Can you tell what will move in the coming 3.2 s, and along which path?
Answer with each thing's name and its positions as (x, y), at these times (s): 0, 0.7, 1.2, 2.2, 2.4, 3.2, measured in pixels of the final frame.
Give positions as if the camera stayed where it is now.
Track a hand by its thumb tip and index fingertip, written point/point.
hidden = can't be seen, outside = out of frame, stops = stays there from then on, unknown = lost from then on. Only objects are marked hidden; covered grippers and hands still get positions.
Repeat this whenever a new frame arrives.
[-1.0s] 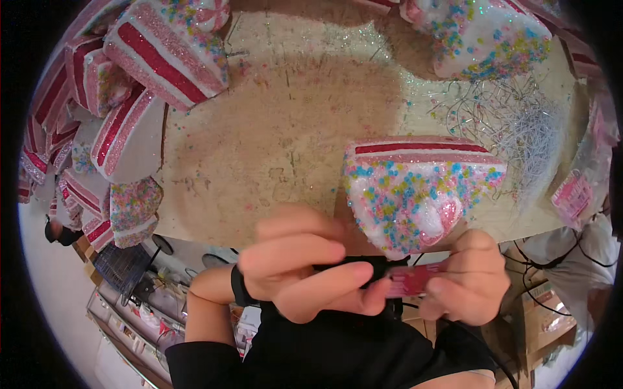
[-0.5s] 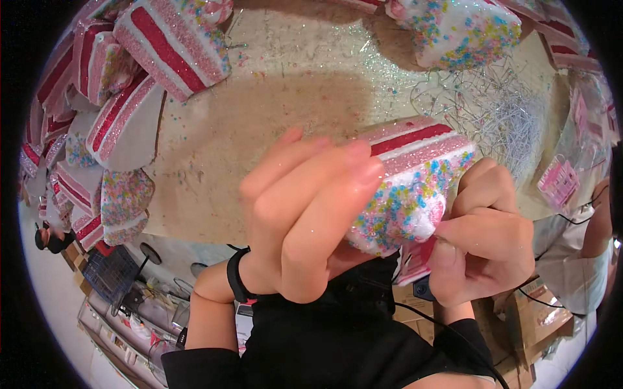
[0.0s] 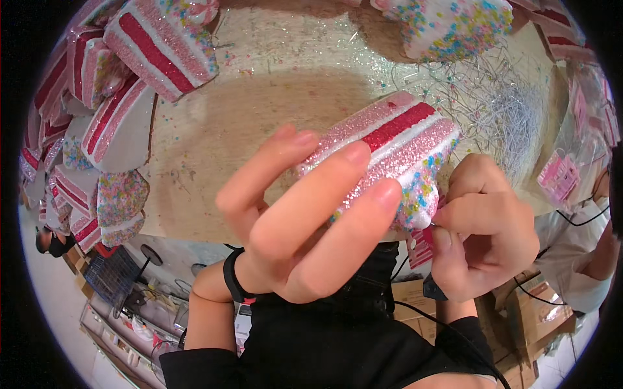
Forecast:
glittery pink cake slice ornament with sprinkles: (389, 160) (396, 158) (407, 185) (404, 192) (397, 203) (372, 242)
left hand: (399, 217)/(377, 179) (400, 207)/(397, 203) (369, 211)/(410, 244) (379, 217)/(417, 245) (377, 225)/(412, 243) (377, 244)/(372, 222)
right hand: (431, 235)/(438, 223) (419, 237)/(432, 221) (414, 272)/(430, 246) (437, 224)/(455, 214) (435, 212)/(457, 210) (373, 273)/(412, 237)

